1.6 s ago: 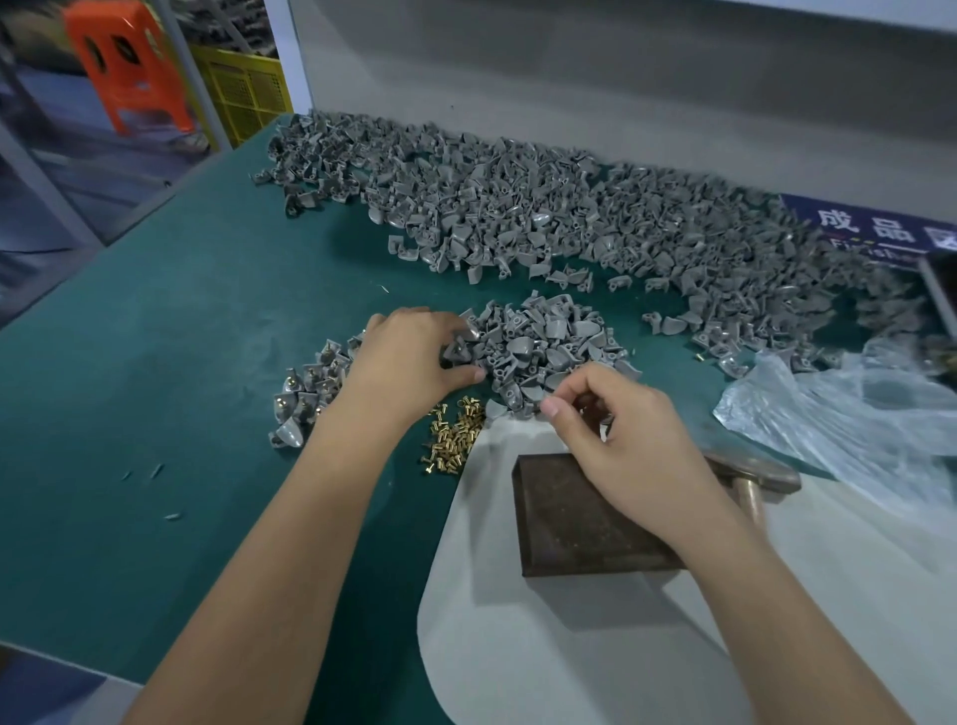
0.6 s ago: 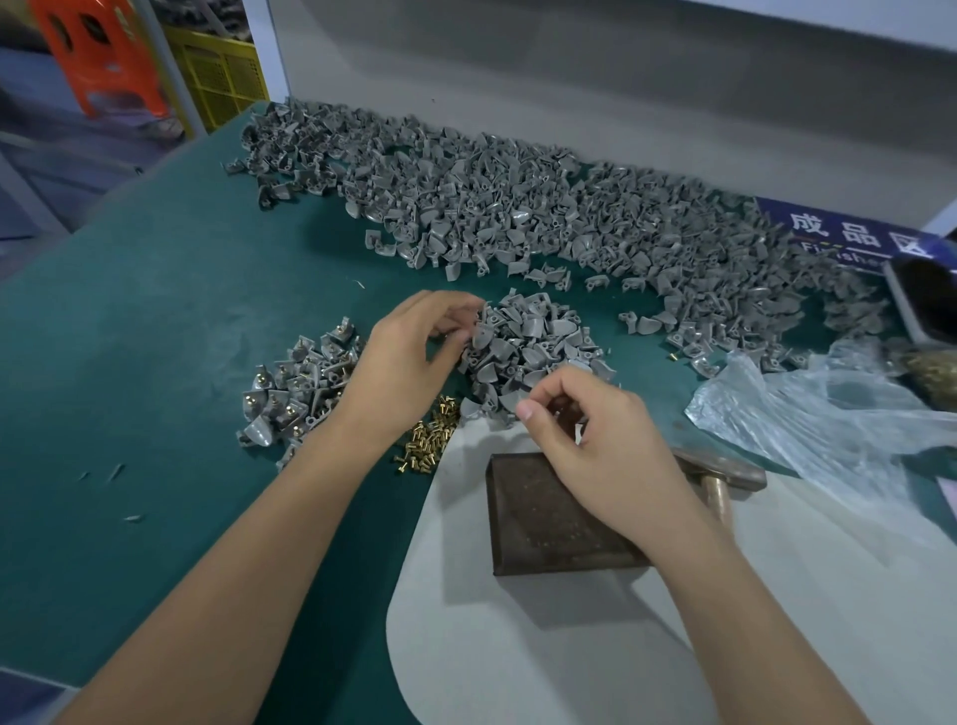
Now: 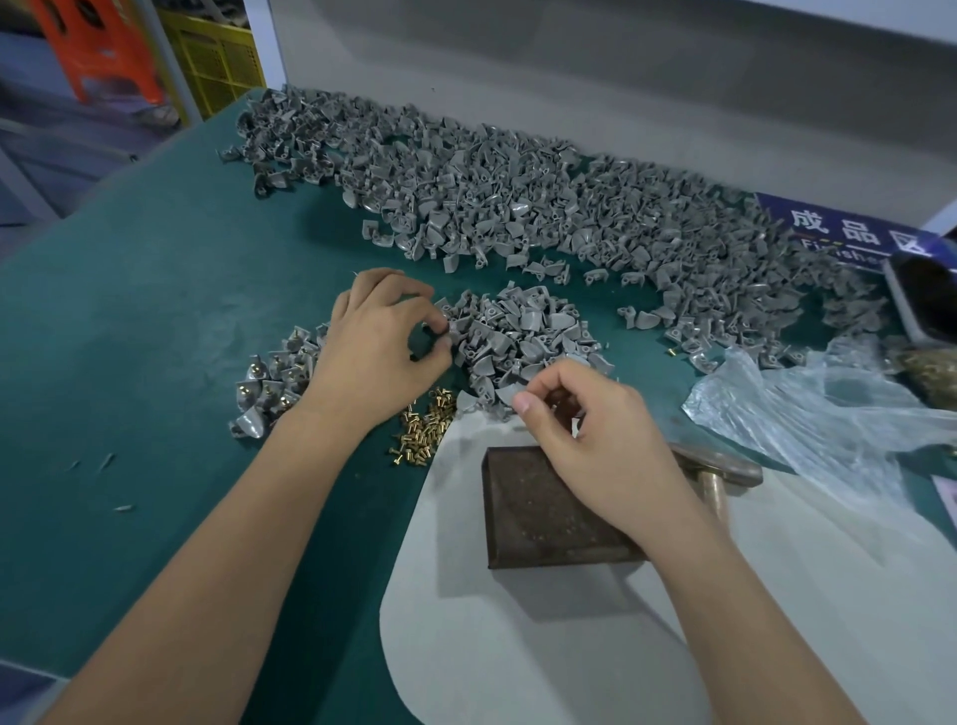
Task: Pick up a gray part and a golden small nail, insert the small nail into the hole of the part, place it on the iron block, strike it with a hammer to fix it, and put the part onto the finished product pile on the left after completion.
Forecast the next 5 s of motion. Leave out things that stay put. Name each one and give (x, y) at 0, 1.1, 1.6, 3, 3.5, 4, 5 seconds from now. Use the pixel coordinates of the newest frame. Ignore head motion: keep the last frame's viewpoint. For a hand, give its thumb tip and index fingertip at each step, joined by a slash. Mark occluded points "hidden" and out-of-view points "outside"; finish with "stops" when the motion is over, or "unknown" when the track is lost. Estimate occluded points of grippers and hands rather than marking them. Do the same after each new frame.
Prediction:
wooden-handled hammer: (713, 498) (713, 498) (713, 498) (713, 498) (713, 498) (713, 498) (695, 668)
small gray part: (446, 332) (568, 440) (567, 454) (548, 466) (547, 464) (555, 483) (557, 481)
left hand: (443, 340)/(435, 332) (558, 432)/(569, 422) (542, 457)/(551, 437) (537, 470)/(537, 454) (538, 469)/(543, 456) (541, 479)/(545, 474) (541, 483)/(537, 480)
right hand: (520, 396)/(530, 411) (629, 426)/(644, 424) (598, 448)/(605, 442) (569, 466)/(569, 472) (565, 470)/(564, 472) (735, 546)/(727, 564) (721, 698)/(647, 576)

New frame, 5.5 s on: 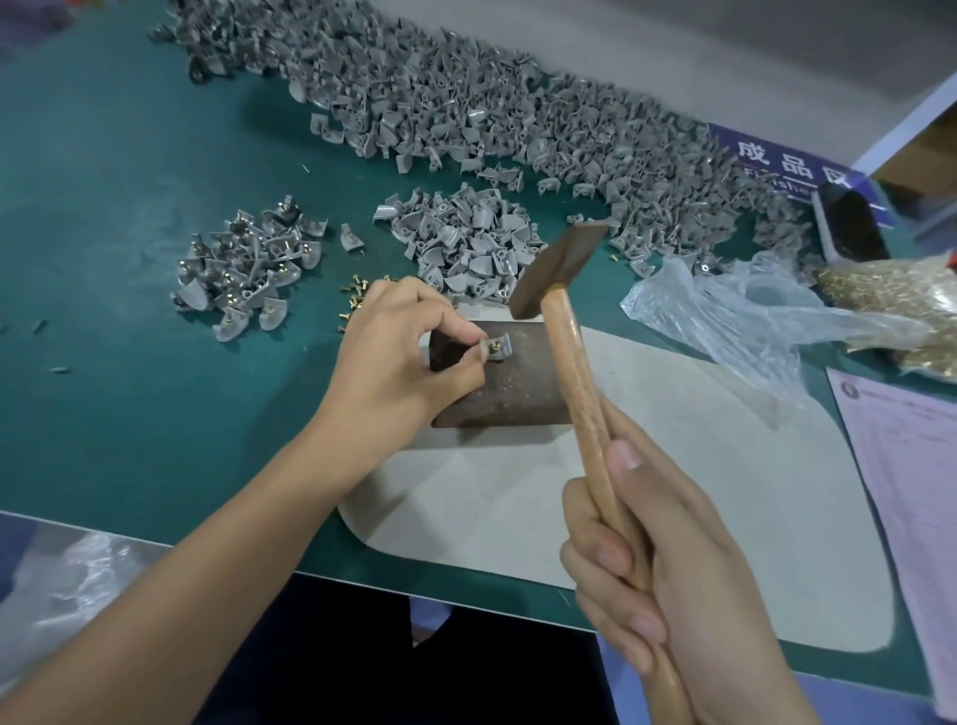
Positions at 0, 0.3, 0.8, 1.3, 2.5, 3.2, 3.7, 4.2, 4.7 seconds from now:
wooden-handled hammer: (591, 433) (581, 438) (569, 433) (557, 439) (582, 449) (563, 461) (536, 457) (564, 447) (585, 444)
small gray part: (498, 348) (499, 348) (498, 347) (495, 347) (488, 329) (483, 340) stops
small golden nail: (495, 347) (496, 346) (496, 347) hidden hidden (482, 339) (484, 349) (486, 358) (488, 368)
left hand: (479, 355)/(476, 347) (482, 353)/(477, 346) (483, 350)/(475, 346) (485, 345)/(477, 347) (472, 326)/(474, 328) (463, 347)/(472, 326) (477, 357)/(472, 342) (471, 349)/(475, 331) (474, 343)/(477, 328)
right hand: (601, 443)/(552, 374) (586, 451)/(547, 381) (579, 447)/(545, 376) (583, 448)/(543, 382) (600, 457)/(556, 390) (579, 485)/(543, 406) (552, 488)/(528, 401) (575, 472)/(548, 390) (591, 454)/(582, 389)

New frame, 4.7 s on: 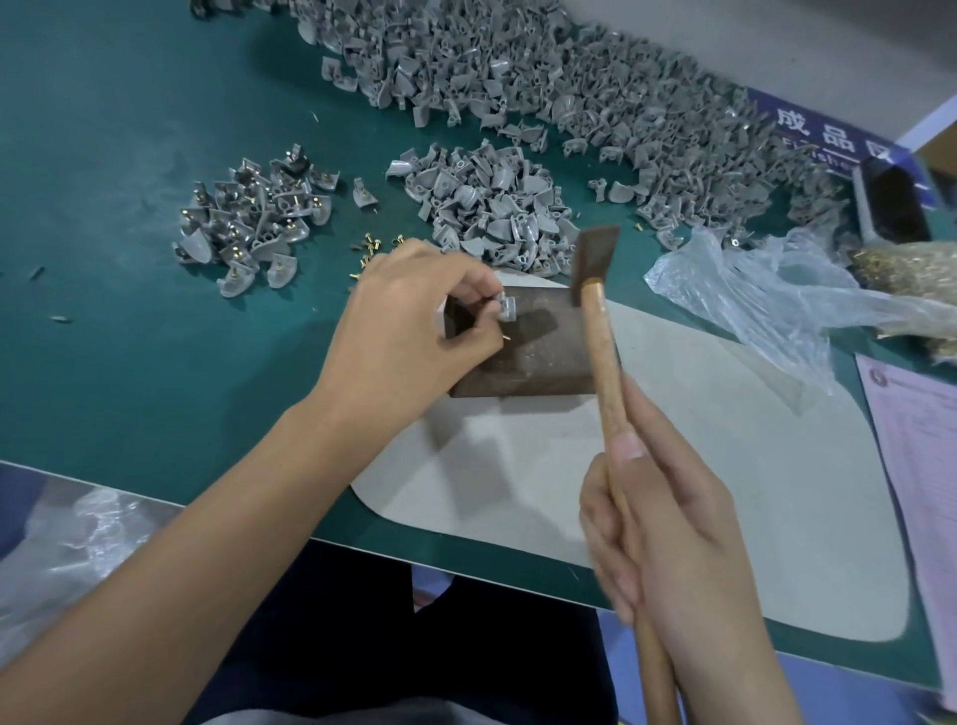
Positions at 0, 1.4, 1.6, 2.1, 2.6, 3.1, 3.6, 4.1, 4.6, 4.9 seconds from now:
wooden-handled hammer: (613, 419) (640, 586) stops
small gray part: (505, 308) (491, 273) (494, 275) (491, 266) (495, 272) (498, 274) (499, 274) (497, 276) (506, 282) (501, 296)
small golden nail: (505, 336) hidden (511, 279) (499, 271) (501, 273) (503, 275) (505, 277) (507, 279) (509, 281) (502, 295)
left hand: (492, 309)/(496, 294) (476, 269)/(483, 244) (480, 273)/(482, 247) (481, 274)/(475, 249) (486, 278)/(484, 254) (481, 281)/(480, 261) (483, 284)/(492, 262) (483, 285)/(492, 268) (494, 285)/(500, 268) (492, 294)/(496, 285)
right hand: (614, 431)/(607, 362) (519, 279)/(508, 260) (524, 282)/(511, 259) (514, 276)/(508, 267) (522, 277)/(516, 270) (531, 278)/(522, 271) (523, 287)/(516, 286) (521, 290)/(513, 280) (525, 289)/(519, 262) (653, 370)/(662, 366)

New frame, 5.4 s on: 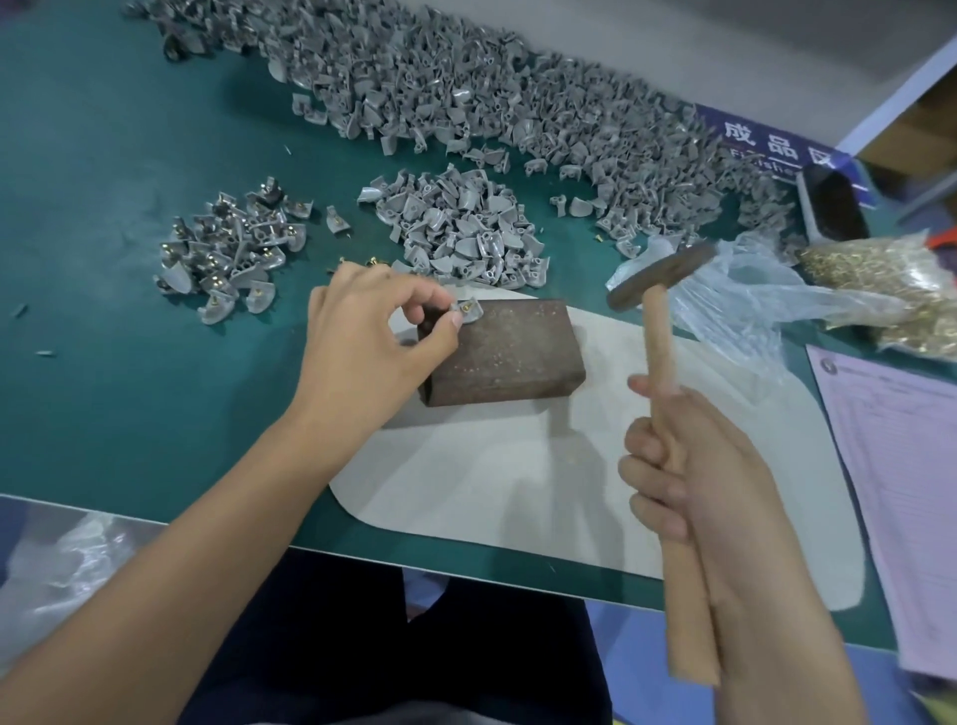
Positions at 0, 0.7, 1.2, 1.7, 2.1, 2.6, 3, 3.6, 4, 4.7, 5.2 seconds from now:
wooden-handled hammer: (670, 433) (546, 419) (526, 422) (525, 419) (544, 397) (519, 411) (528, 394) (513, 401) (525, 396) stops
right hand: (656, 396)/(627, 384) (552, 411)/(509, 366) (553, 408)/(492, 425) (554, 409)/(497, 415) (577, 402)/(522, 366) (542, 403)/(495, 377) (551, 402)/(508, 362) (541, 407)/(501, 369) (538, 395)/(503, 363) (536, 398)/(501, 360) (544, 398)/(513, 357)

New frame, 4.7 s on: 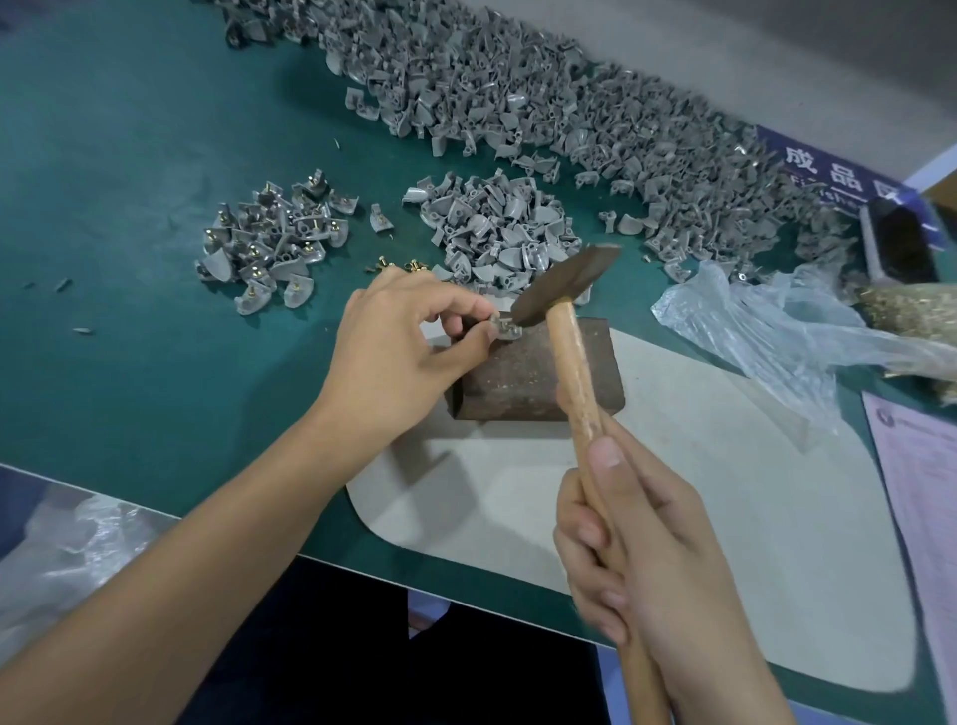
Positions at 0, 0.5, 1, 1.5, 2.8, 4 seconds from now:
wooden-handled hammer: (591, 448) (598, 445) (589, 447) (603, 436) (610, 433) (604, 447)
right hand: (584, 431)/(547, 385) (592, 432)/(560, 383) (590, 443)/(548, 388) (598, 422)/(558, 380) (609, 434)/(561, 377) (610, 439)/(565, 387)

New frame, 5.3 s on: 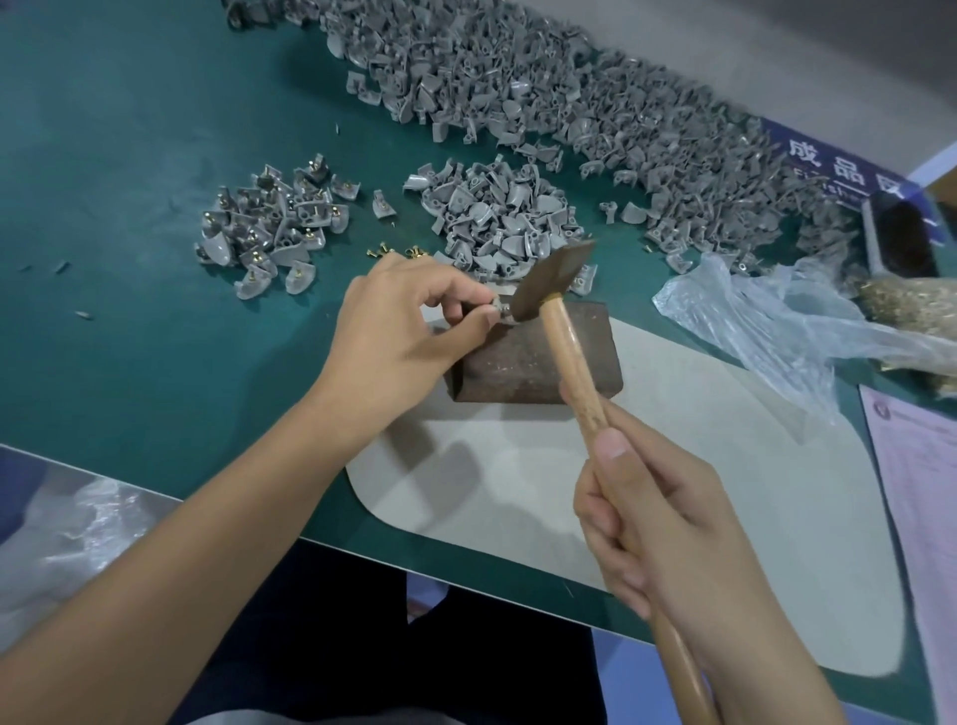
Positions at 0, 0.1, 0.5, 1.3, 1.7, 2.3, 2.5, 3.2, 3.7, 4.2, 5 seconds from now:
wooden-handled hammer: (601, 437) (629, 431) (672, 467) (640, 372) stops
small gray part: (504, 311) (510, 312) (508, 310) (483, 327) (341, 254) hidden hidden hidden hidden hidden hidden
small golden nail: (504, 309) (511, 310) (508, 309) (483, 325) hidden hidden hidden hidden hidden hidden hidden
small gray part: hidden hidden hidden hidden hidden hidden hidden hidden hidden (445, 255) (467, 229)
small golden nail: hidden hidden hidden hidden hidden hidden hidden (387, 255) (476, 216) hidden hidden
left hand: (496, 305)/(498, 305) (495, 305)/(498, 306) (495, 305)/(496, 304) (463, 327)/(468, 323) (326, 250)/(324, 252) (292, 238)/(283, 242) (329, 237)/(332, 210) (376, 238)/(376, 237) (462, 212)/(470, 230) (448, 265)/(435, 242) (457, 244)/(465, 209)
right hand: (603, 434)/(553, 398) (636, 428)/(598, 373) (663, 424)/(651, 423) (607, 341)/(628, 307) (429, 293)/(429, 276) (446, 245)/(429, 269) (447, 252)/(423, 261) (450, 247)/(429, 263) (490, 220)/(481, 198) (539, 218)/(529, 218) (499, 229)/(491, 239)

